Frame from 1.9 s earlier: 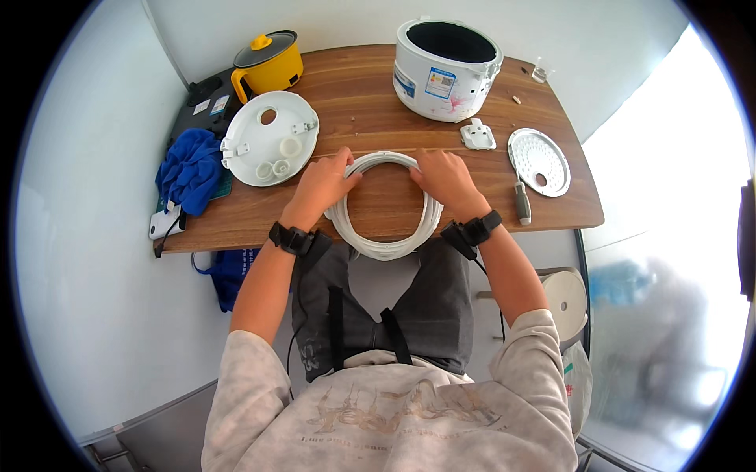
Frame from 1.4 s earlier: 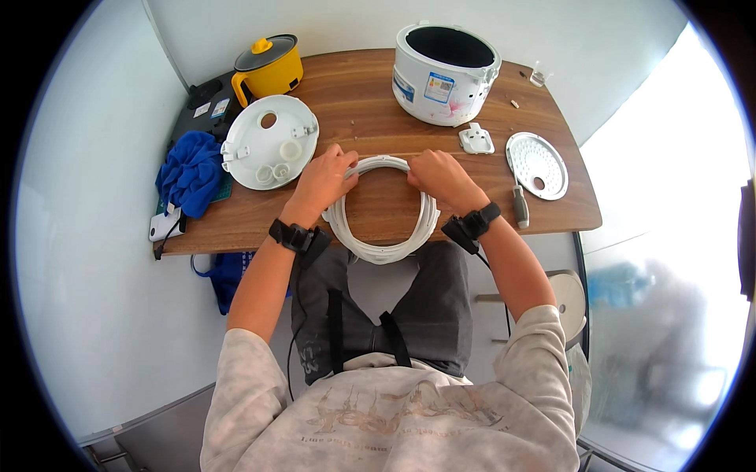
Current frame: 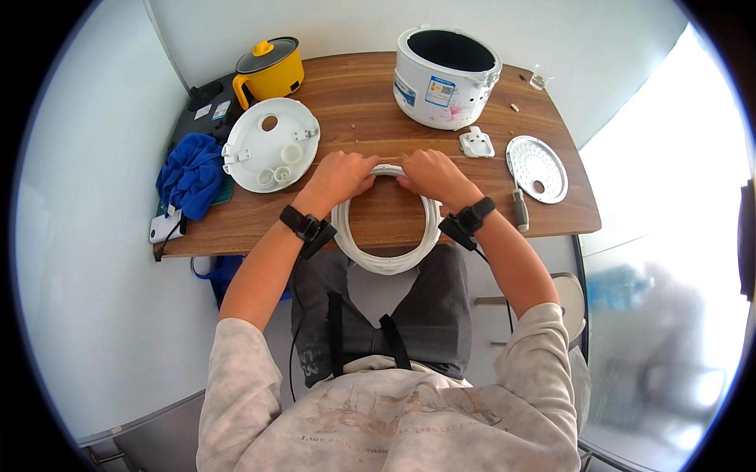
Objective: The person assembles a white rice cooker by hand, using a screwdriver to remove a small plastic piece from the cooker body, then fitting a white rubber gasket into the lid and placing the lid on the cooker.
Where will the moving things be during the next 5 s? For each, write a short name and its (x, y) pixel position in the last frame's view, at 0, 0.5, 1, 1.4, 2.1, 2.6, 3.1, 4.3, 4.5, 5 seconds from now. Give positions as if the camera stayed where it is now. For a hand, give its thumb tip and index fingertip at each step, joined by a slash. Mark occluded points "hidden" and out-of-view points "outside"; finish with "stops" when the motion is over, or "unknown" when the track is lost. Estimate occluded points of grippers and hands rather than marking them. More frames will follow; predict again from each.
white plastic lid ring: (386, 219) (388, 222) (387, 222) (387, 222) (389, 223) (398, 222) stops
white rubber gasket: (386, 218) (388, 220) (387, 220) (387, 220) (389, 221) (398, 221) stops
left hand: (371, 177)/(368, 170) (372, 178)/(370, 168) (375, 174)/(372, 166) (372, 178)/(370, 170) (365, 185)/(363, 173) (361, 192)/(357, 181) (360, 208)/(357, 190) (363, 203)/(355, 193) (363, 199)/(355, 189) (379, 181)/(377, 173)
right hand: (402, 179)/(409, 171) (404, 175)/(405, 169) (400, 175)/(406, 171) (408, 175)/(406, 172) (417, 183)/(409, 172) (434, 238)/(454, 227) (461, 216)/(462, 206) (446, 210)/(453, 211) (441, 209)/(450, 206) (429, 191)/(436, 186)

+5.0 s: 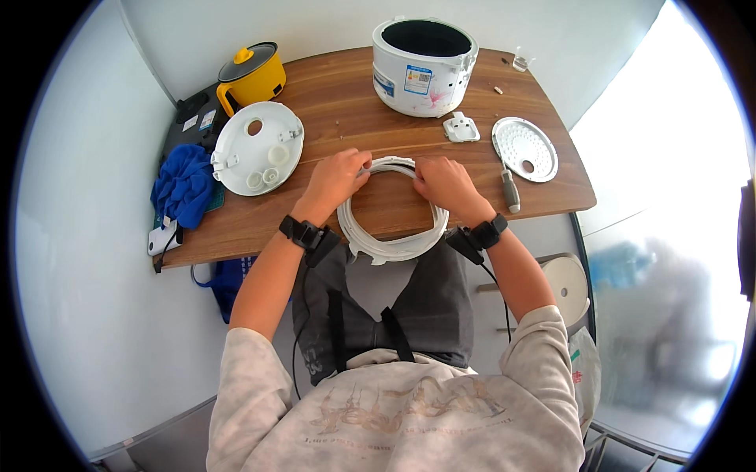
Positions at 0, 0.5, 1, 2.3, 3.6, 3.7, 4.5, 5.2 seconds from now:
white plastic lid ring: (392, 210) (395, 210) (394, 210) (404, 220) (403, 218) (403, 217) (409, 221) (416, 223)
white rubber gasket: (392, 210) (395, 208) (394, 208) (404, 218) (403, 216) (403, 216) (409, 220) (416, 221)
left hand: (366, 174)/(364, 167) (371, 169)/(362, 167) (375, 168)/(368, 163) (361, 213)/(352, 195) (394, 169)/(394, 163) (393, 169)/(392, 164) (384, 184)/(382, 174) (378, 191)/(374, 181)
right hand: (417, 180)/(424, 174) (416, 166)/(421, 161) (419, 168)/(419, 165) (440, 187)/(442, 186) (447, 188)/(457, 188) (449, 192)/(459, 193) (450, 197)/(453, 194) (444, 187)/(456, 184)

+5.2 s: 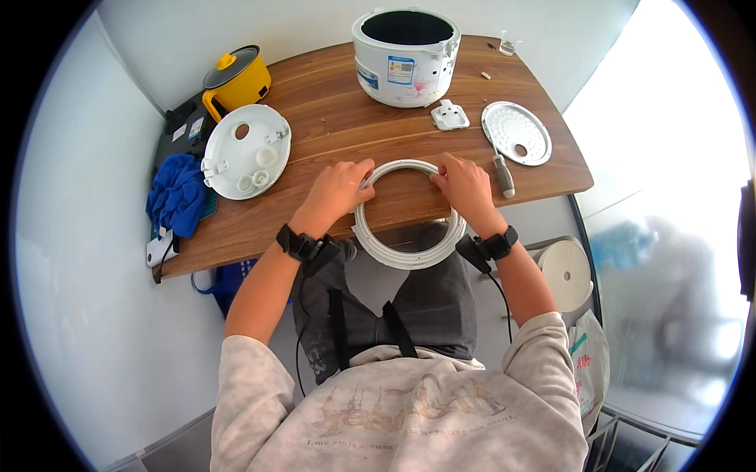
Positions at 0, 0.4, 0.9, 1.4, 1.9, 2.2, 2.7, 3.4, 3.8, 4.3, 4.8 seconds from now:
left hand: (367, 186)/(363, 176) (365, 188)/(359, 180) (363, 191)/(357, 182) (363, 190)/(357, 182) (363, 192)/(357, 182) (363, 192)/(357, 182) (363, 191)/(356, 182) (363, 191)/(358, 182) (356, 201)/(345, 194) (363, 198)/(359, 185) (400, 164)/(400, 160)
right hand: (434, 177)/(446, 173) (440, 186)/(451, 181) (438, 183)/(448, 182) (443, 181)/(449, 185) (446, 181)/(448, 171) (446, 182)/(448, 174) (446, 183)/(445, 175) (439, 174)/(445, 173) (450, 177)/(460, 176) (439, 188)/(443, 185) (437, 179)/(438, 179)

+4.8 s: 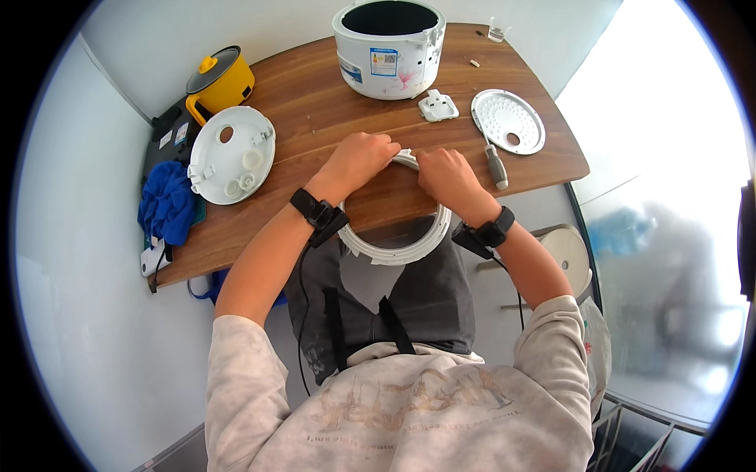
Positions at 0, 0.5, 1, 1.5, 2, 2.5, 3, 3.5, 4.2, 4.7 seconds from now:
white plastic lid ring: (393, 209) (395, 211) (395, 209) (394, 210) (395, 210) (393, 210) (391, 209) (392, 209) (377, 197) (379, 189)
white rubber gasket: (393, 208) (395, 209) (395, 208) (394, 209) (395, 209) (393, 209) (391, 208) (392, 208) (377, 196) (379, 188)
left hand: (388, 159)/(388, 155) (388, 158)/(386, 153) (392, 162)/(387, 153) (399, 163)/(387, 153) (403, 160)/(389, 154) (396, 159)/(390, 154) (399, 157)/(395, 152) (394, 157)/(392, 156) (341, 161)/(336, 156) (336, 193)/(335, 184)
right hand: (427, 172)/(428, 172) (427, 169)/(428, 163) (420, 165)/(427, 163) (421, 160)/(428, 165) (418, 164)/(428, 165) (420, 165)/(428, 164) (418, 167)/(426, 165) (423, 174)/(429, 164) (420, 208)/(424, 184) (426, 179)/(422, 178)

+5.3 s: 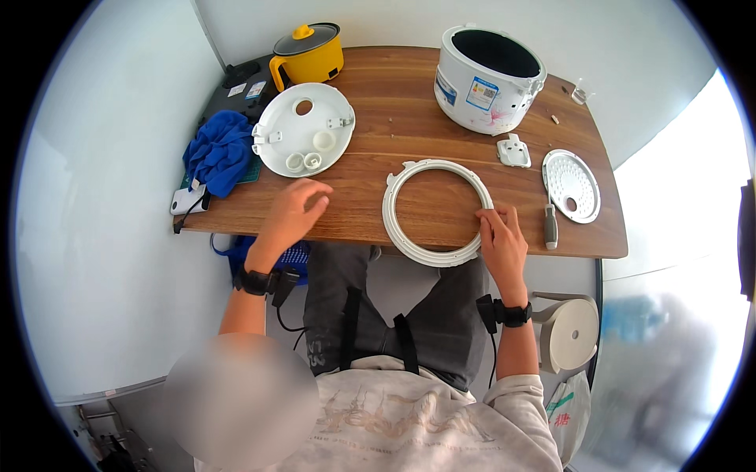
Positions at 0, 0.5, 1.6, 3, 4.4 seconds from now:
dimpled metal inner lid plate: (572, 185) (572, 185) (572, 185) (567, 184) (443, 214)
left hand: (326, 200)/(328, 191) (314, 163)/(307, 150) (308, 162)/(302, 148) (330, 208)/(333, 196) (386, 198)/(386, 192)
right hand: (485, 220)/(482, 216) (484, 223)/(481, 216) (484, 224)/(481, 219) (590, 206)/(594, 222) (488, 258)/(484, 262)

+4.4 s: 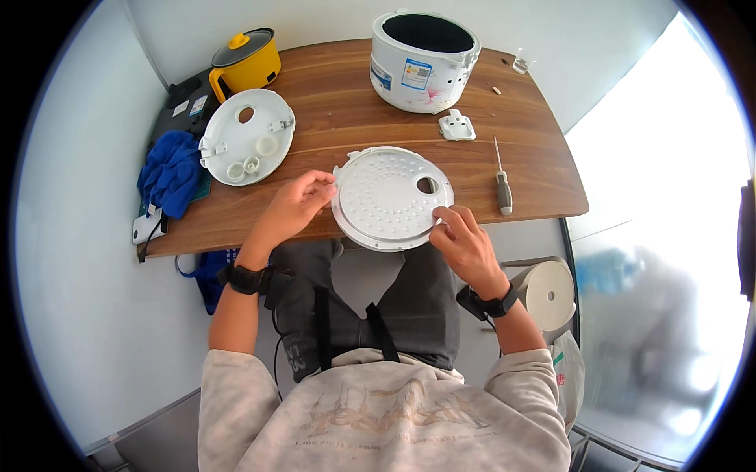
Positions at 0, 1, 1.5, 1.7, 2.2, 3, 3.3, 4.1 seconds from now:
right hand: (443, 233)/(440, 237) (440, 231)/(434, 224) (439, 222)/(438, 210) (437, 225)/(436, 211) (452, 213)/(451, 208) (436, 180)/(438, 174) (428, 177)/(432, 168) (422, 185)/(420, 166)

